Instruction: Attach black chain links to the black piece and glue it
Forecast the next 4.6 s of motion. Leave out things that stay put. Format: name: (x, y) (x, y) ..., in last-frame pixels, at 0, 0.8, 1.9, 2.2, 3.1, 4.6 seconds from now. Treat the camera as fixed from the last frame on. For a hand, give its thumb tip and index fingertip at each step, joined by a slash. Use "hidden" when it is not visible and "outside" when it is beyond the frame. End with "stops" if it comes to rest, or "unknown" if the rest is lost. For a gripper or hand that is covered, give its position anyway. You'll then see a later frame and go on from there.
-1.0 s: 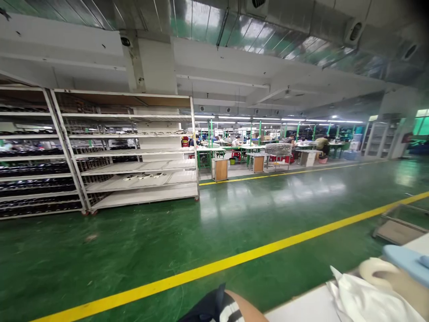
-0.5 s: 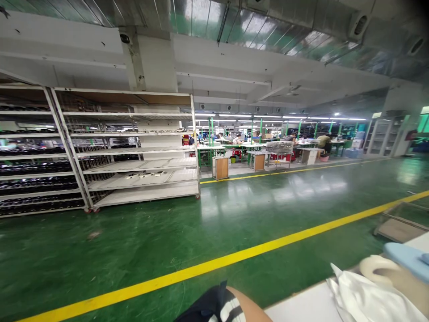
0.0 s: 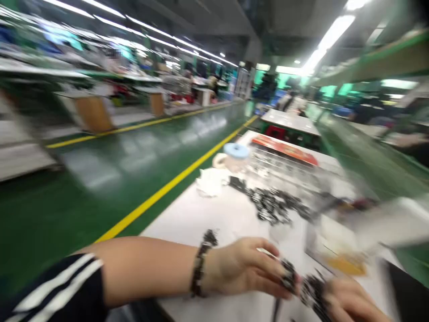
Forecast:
left hand: (297, 286)/(294, 261) (294, 280)/(286, 262) (296, 276)/(281, 263) (294, 273)/(281, 261) (290, 273)/(280, 261) (290, 272)/(279, 258)
right hand: (296, 272)/(293, 266) (307, 296)/(308, 300) (304, 285)/(305, 294) (310, 291)/(304, 287) (308, 292)/(304, 288) (305, 289)/(300, 285)

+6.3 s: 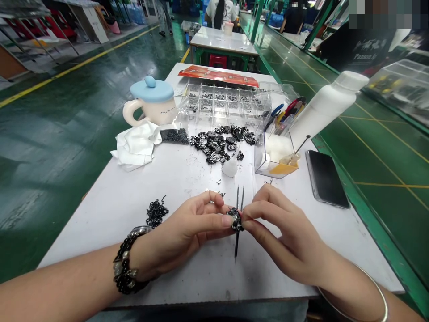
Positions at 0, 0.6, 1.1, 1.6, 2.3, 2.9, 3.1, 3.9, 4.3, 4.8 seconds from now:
black piece with chain links: (236, 219) (236, 221) (234, 216) (232, 211) (231, 210) (233, 213) (232, 212) (232, 213) stops
left hand: (236, 218)/(224, 206) (238, 220)/(225, 207) (235, 214)/(225, 206) (231, 209)/(225, 202) (229, 206)/(225, 200) (231, 212)/(224, 204) (232, 212)/(225, 204) (234, 214)/(220, 204) (234, 215)/(220, 203) (235, 218)/(217, 204)
right hand: (250, 222)/(244, 227) (249, 223)/(243, 228) (250, 220)/(244, 225) (257, 223)/(241, 214) (252, 219)/(240, 210) (250, 217)/(243, 218) (248, 215)/(243, 219) (250, 215)/(248, 224) (251, 217)/(247, 224) (249, 218)/(247, 234)

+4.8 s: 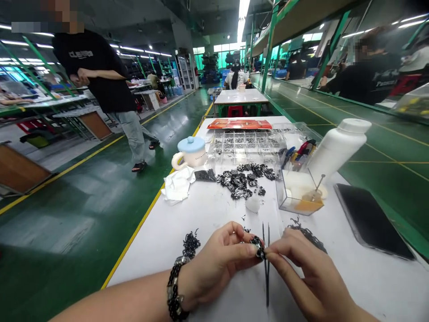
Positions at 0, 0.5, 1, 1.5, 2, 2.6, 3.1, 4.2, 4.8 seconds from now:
black piece with chain links: (258, 248) (258, 245) (258, 245) (259, 246) (259, 246) (259, 250) (260, 251) (265, 257) (263, 266)
left hand: (261, 249)/(245, 236) (256, 245)/(249, 233) (256, 244)/(250, 234) (258, 245)/(251, 236) (258, 245)/(251, 235) (259, 251)/(251, 236) (260, 252)/(250, 236) (258, 261)/(256, 237) (250, 267)/(267, 261)
right hand: (274, 251)/(274, 267) (281, 254)/(267, 243) (279, 257)/(269, 249) (276, 254)/(267, 248) (278, 256)/(268, 251) (279, 258)/(271, 253) (283, 261)/(268, 258) (270, 270)/(264, 244) (263, 269)/(261, 253)

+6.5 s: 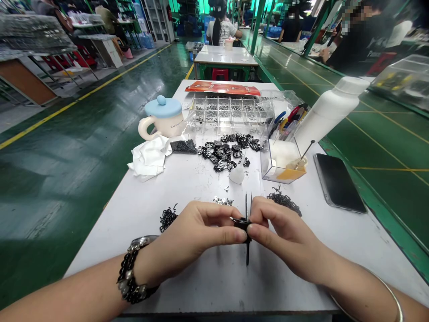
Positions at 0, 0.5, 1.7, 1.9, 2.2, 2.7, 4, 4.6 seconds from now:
small translucent glue bottle: (237, 174) (237, 174) (257, 170) (282, 165) (290, 193) (276, 201) (285, 206) (275, 212)
left hand: (248, 235)/(246, 229) (244, 231)/(244, 222) (237, 230)/(243, 230) (238, 234)/(240, 237) stops
right hand: (247, 225)/(261, 237) (244, 221)/(260, 235) (255, 171)/(255, 174) (292, 156)/(280, 163) (302, 190)/(297, 196) (277, 202)/(287, 207) (292, 206)/(295, 210) (277, 215)/(283, 217)

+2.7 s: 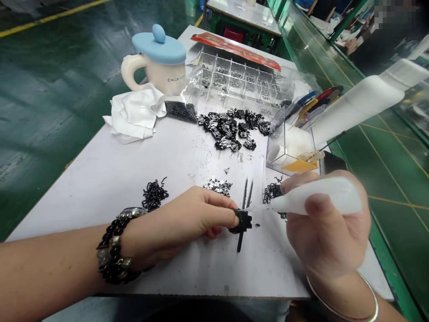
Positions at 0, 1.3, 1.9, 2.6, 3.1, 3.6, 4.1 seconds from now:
small translucent glue bottle: (315, 197) (332, 205) (315, 211) (253, 163) (248, 159) stops
thin metal pick: hidden hidden hidden hidden (334, 143) (355, 179) (301, 192)
left hand: (243, 225)/(243, 230) (243, 221)/(242, 226) (243, 223)/(242, 228) (241, 223)/(244, 227) (241, 216)/(241, 219) (239, 217)/(238, 222) (238, 218)/(239, 222)
right hand: (314, 197)/(317, 205) (339, 207)/(330, 210) (313, 214)/(311, 216) (255, 166)/(269, 157) (338, 139)/(349, 126) (394, 170)/outside (316, 187)/(351, 168)

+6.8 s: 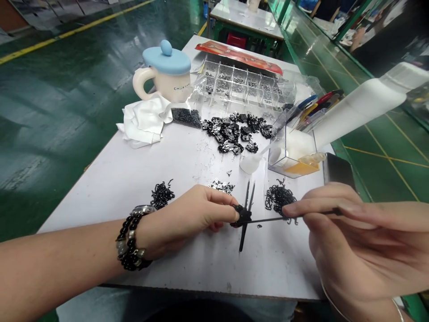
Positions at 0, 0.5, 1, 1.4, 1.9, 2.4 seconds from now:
thin metal pick: (295, 216) (332, 197) (373, 175) (292, 197) (292, 198) (316, 186)

